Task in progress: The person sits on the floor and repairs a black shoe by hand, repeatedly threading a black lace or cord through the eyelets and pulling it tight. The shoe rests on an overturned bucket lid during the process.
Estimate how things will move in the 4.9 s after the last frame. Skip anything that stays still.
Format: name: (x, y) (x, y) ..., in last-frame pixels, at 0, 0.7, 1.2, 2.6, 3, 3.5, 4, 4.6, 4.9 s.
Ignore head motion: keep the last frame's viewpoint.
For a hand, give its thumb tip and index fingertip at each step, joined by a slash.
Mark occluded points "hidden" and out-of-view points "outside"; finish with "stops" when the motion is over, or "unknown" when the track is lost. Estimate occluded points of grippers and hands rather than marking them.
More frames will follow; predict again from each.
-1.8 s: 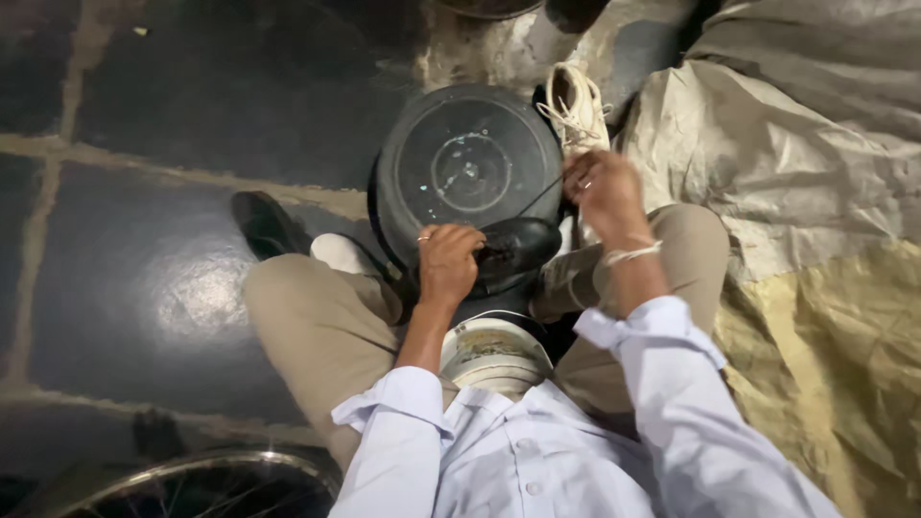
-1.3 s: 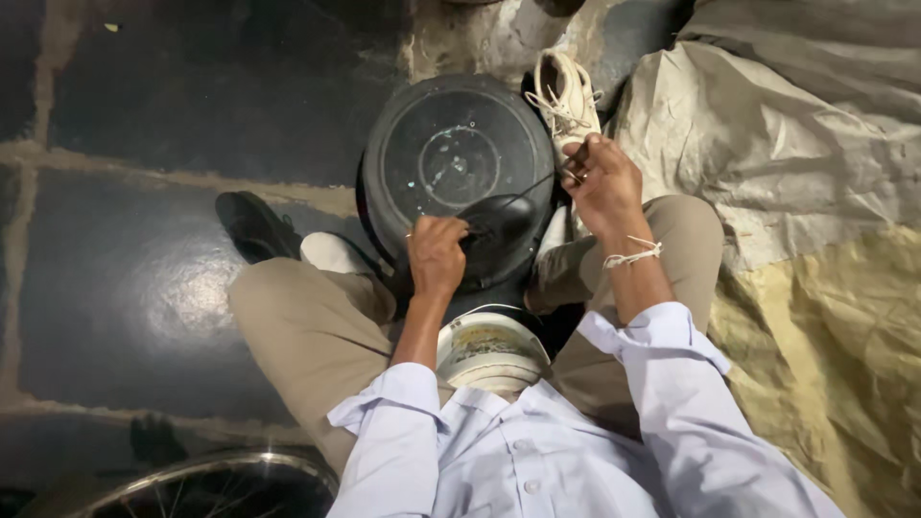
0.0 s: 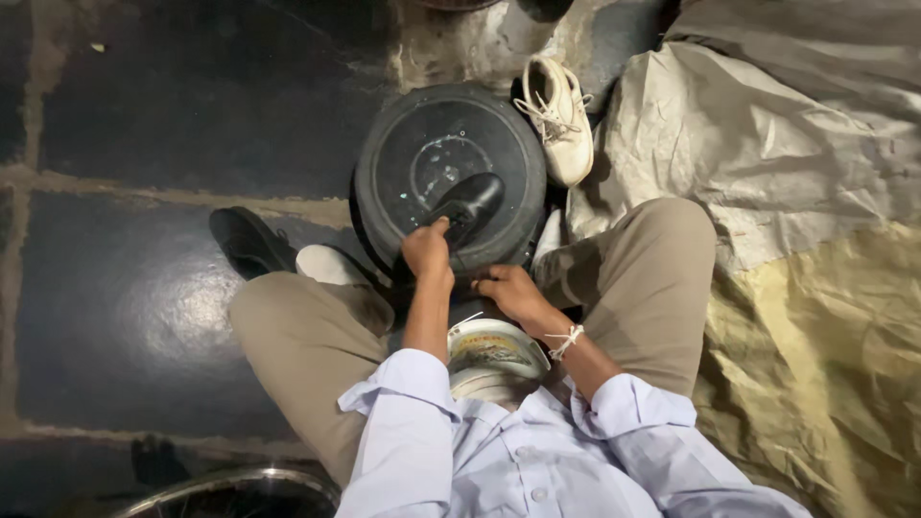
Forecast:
black leather shoe: (460, 211) (447, 202) (431, 211) (444, 214) stops
black shoelace: (463, 259) (440, 261) (442, 272) (445, 216) (458, 197) (441, 213) (443, 244) (452, 248) (454, 250)
left hand: (444, 216)/(445, 233) (413, 221)/(409, 257) (398, 229)/(404, 258) (419, 219)/(433, 225) (421, 219)/(435, 232) (412, 244)/(414, 240) (440, 248)/(437, 239) (447, 247)/(433, 241) (447, 251)/(436, 249)
right hand: (477, 286)/(471, 290) (460, 303)/(453, 306) (467, 311)/(463, 316) (472, 187)/(467, 194) (497, 151)/(494, 140) (504, 251)/(499, 243) (475, 282)/(471, 274) (486, 285)/(483, 282) (478, 284)/(476, 279)

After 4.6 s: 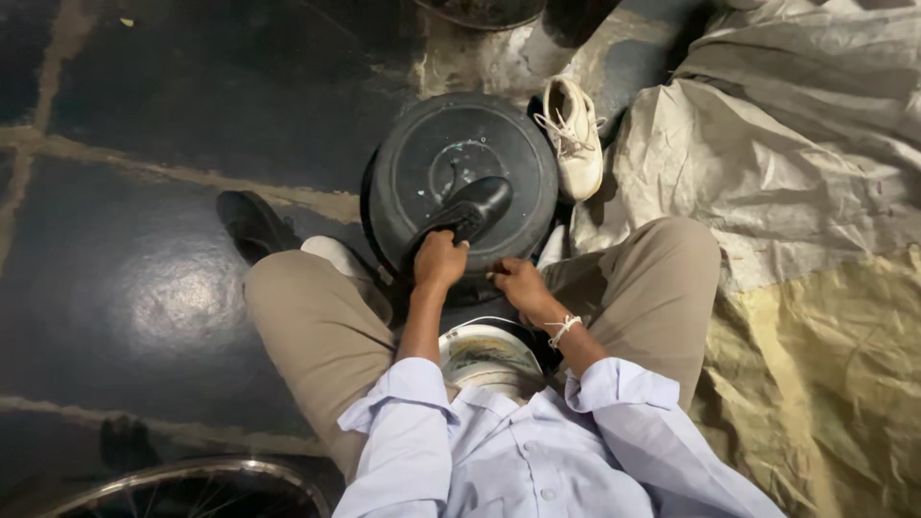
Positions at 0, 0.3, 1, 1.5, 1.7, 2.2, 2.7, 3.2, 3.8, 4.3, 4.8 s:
black leather shoe: (466, 214) (467, 214) (469, 214) (471, 216) (471, 216) (471, 216) (467, 222) (479, 223) (489, 204) stops
black shoelace: (469, 245) (472, 246) (471, 247) (458, 237) (461, 246) (458, 241) (437, 227) (463, 228) (492, 222) stops
left hand: (466, 243)/(451, 237) (466, 246)/(454, 244) (461, 246)/(449, 238) (448, 233)/(442, 223) (454, 252)/(440, 220) (440, 251)/(435, 245) (398, 230)/(403, 225) (462, 247)/(457, 238) (489, 240)/(487, 232) stops
right hand: (498, 282)/(495, 280) (492, 280)/(490, 276) (491, 278)/(488, 274) (472, 262)/(473, 250) (471, 248)/(464, 246) (479, 249)/(477, 250) (448, 247)/(479, 242) (492, 246)/(504, 236) (502, 245)/(509, 231) stops

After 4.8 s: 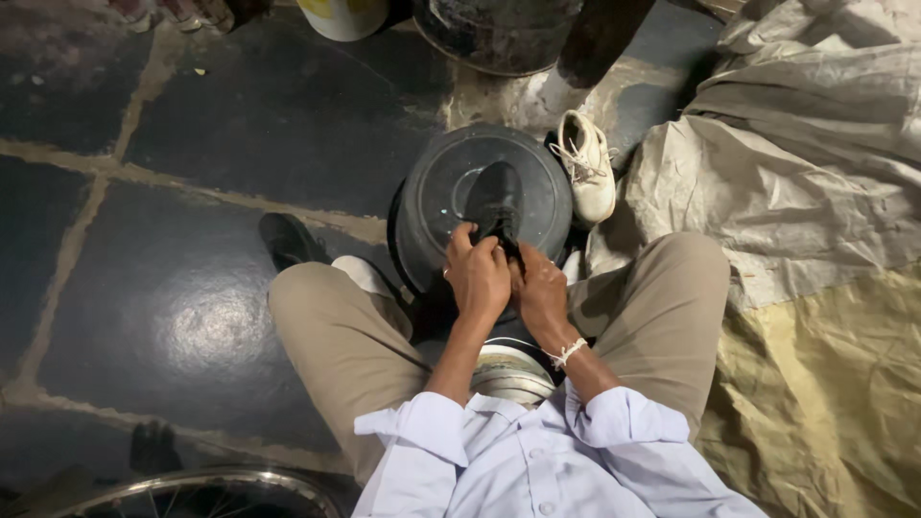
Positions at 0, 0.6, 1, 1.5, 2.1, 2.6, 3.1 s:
right hand: (513, 257)/(514, 244) (514, 262)/(514, 245) (512, 265)/(510, 250) (509, 273)/(510, 252) (511, 272)/(512, 253) (509, 275)/(509, 256) (506, 267)/(504, 248)

